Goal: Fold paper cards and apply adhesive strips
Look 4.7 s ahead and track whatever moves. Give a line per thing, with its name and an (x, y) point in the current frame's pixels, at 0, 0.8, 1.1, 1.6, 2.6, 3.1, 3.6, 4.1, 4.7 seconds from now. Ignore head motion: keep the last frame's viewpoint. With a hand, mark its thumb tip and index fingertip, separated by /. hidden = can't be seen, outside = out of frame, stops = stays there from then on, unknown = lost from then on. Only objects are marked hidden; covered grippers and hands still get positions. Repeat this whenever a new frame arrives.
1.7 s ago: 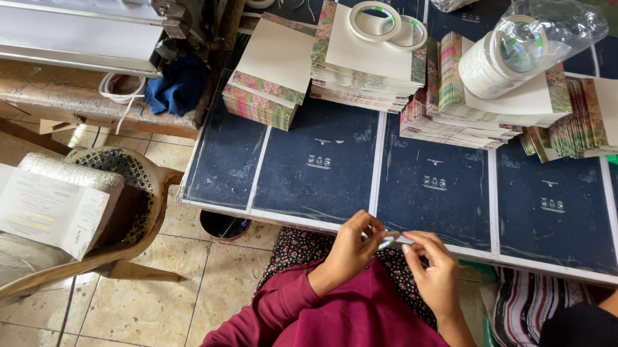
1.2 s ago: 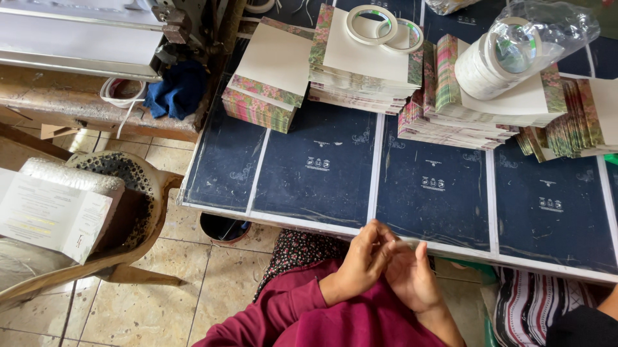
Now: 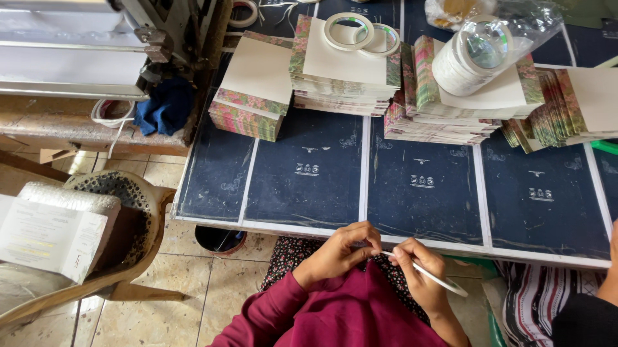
thin white tape roll: (431, 276) (472, 232) (470, 233) (471, 236) (497, 245) (477, 243) (459, 261) (447, 248) (399, 243)
white card with floral borders: (257, 72) (257, 72) (257, 72) (254, 71) (393, 187) (398, 185) (385, 207) stops
left hand: (379, 254)/(378, 258) (329, 207)/(326, 207) (330, 205)/(325, 206) (300, 132)/(262, 93) (343, 222)/(366, 211) (353, 222)/(372, 210) (357, 253)/(359, 223) (351, 248)/(352, 218) (340, 247)/(339, 234)
right hand: (398, 254)/(393, 265) (448, 203)/(453, 209) (445, 206)/(452, 210) (450, 206)/(453, 210) (492, 211)/(488, 217) (439, 212)/(457, 212) (428, 237)/(448, 234) (407, 225)/(408, 232) (358, 235)/(361, 243)

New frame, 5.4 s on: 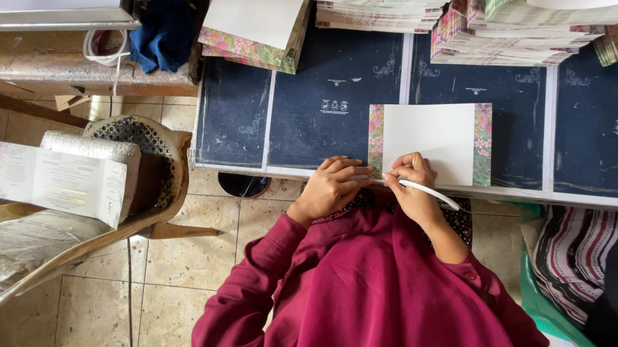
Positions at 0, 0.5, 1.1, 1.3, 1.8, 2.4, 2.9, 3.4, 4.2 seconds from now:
thin white tape roll: (430, 194) (524, 211) (521, 214) (513, 215) (520, 236) (430, 222) (429, 215) (454, 200) (498, 176)
white card with floral borders: (430, 145) (430, 141) (427, 142) (427, 143) (434, 139) (411, 112) (410, 112) (409, 112) (405, 115)
left hand: (365, 192)/(373, 188) (364, 191)/(376, 188) (365, 190)/(375, 187) (378, 195)/(390, 184) (446, 195)/(455, 191) (391, 181)/(390, 176) (390, 184)/(390, 178) (393, 185)/(391, 179) (406, 194)/(409, 176)
right hand: (384, 180)/(388, 188) (479, 181)/(485, 187) (477, 185)/(490, 190) (474, 185)/(499, 188) (479, 198)/(491, 211) (399, 191)/(399, 187) (404, 182)/(402, 184) (419, 172)/(418, 171) (459, 155)/(475, 157)

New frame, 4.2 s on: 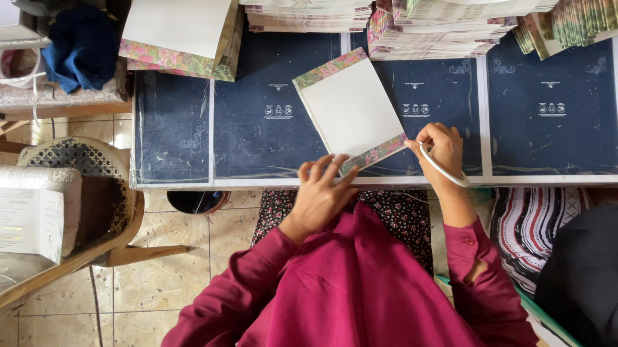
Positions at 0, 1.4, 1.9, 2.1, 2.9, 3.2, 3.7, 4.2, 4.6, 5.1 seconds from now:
thin white tape roll: (443, 166) (382, 220) (384, 209) (425, 182) (472, 140) (470, 145) (463, 205) (374, 218) (374, 213) (428, 180)
white card with floral borders: (350, 114) (371, 121) (372, 119) (372, 120) (368, 121) (369, 119) (375, 126) (350, 114) (350, 116) (327, 107)
left hand: (358, 193)/(358, 175) (344, 190)/(341, 183) (347, 190)/(342, 183) (346, 190)/(342, 183) (346, 189)/(342, 188) (391, 192)/(390, 160) (385, 181)/(395, 175) (335, 185)/(334, 180) stops
right hand: (407, 149)/(421, 149) (348, 197)/(347, 192) (356, 184)/(354, 184) (387, 162)/(387, 160) (433, 129)/(449, 121) (431, 130)/(445, 131) (420, 184)/(431, 192) (339, 202)/(342, 190) (345, 183)/(342, 182) (393, 160)/(392, 159)

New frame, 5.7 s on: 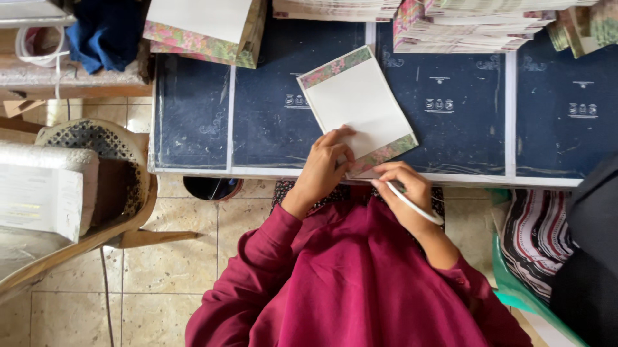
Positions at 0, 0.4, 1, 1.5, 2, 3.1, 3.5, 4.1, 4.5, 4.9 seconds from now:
thin white tape roll: (414, 202) (411, 187) (461, 153) (451, 163) (473, 173) (516, 188) (565, 200) (485, 183) (403, 184) (399, 183)
white card with floral borders: (357, 110) (357, 109) (357, 110) (354, 111) (356, 110) (422, 131) (485, 125) stops
white card with floral borders: (198, 20) (198, 20) (198, 20) (198, 20) (198, 20) (198, 20) (189, 15) (372, 143) (375, 129) (369, 131)
left hand: (354, 170)/(352, 168) (357, 185)/(351, 174) (354, 185)/(352, 176) (356, 192)/(358, 182) (411, 152)/(404, 150) (288, 72)/(254, 53) (210, 59)/(204, 41) (327, 180)/(351, 168) (332, 190)/(333, 173) (329, 192)/(335, 183)
right hand: (374, 185)/(382, 187) (373, 168)/(379, 171) (416, 147)/(425, 145) (414, 150)/(430, 144) (439, 143)/(444, 150) (475, 165)/(489, 156) (532, 167)/(551, 170) (436, 155)/(429, 167) (358, 171)/(361, 186) (353, 173)/(362, 188)

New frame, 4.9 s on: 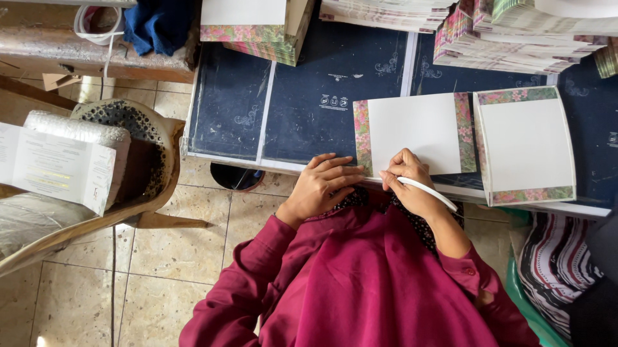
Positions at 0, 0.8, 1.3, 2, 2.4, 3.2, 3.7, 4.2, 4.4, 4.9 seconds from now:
thin white tape roll: (428, 193) (532, 190) (515, 192) (432, 223) (407, 215) (479, 174) (471, 174) (470, 192) (434, 217) (391, 207)
white card with floral borders: (413, 135) (420, 132) (421, 131) (404, 111) (392, 108) (392, 106) (391, 106) (401, 107) (399, 119) (390, 114)
left hand: (358, 193)/(365, 185) (354, 187)/(368, 184) (374, 194)/(382, 183) (369, 156)/(376, 156) (366, 180)/(366, 175) (367, 182)/(366, 176) (372, 185)/(373, 180) (417, 181)/(426, 165) (367, 171)/(373, 171) (349, 175)/(348, 169)
right hand: (382, 178)/(389, 194) (476, 172)/(488, 172) (466, 169)/(490, 171) (389, 194)/(398, 195) (371, 193)/(373, 184) (439, 154)/(447, 155) (439, 155)/(454, 151) (435, 166)/(447, 172) (394, 193)/(404, 198) (354, 192)/(356, 180)

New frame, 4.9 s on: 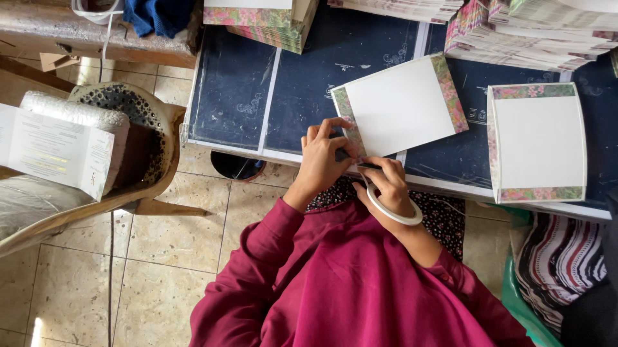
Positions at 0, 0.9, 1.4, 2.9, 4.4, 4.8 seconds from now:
thin white tape roll: (394, 203) (452, 168) (508, 138) (403, 204) (487, 169) (474, 176)
left hand: (352, 169)/(352, 163) (356, 173)/(354, 165) (356, 173)/(353, 167) (366, 165)/(369, 162) (370, 176)/(369, 170) (389, 182)/(394, 168)
right hand: (357, 187)/(359, 174) (415, 147)/(417, 149) (464, 130)/(469, 130) (366, 188)/(372, 176) (448, 154)/(455, 154) (441, 156)/(455, 156)

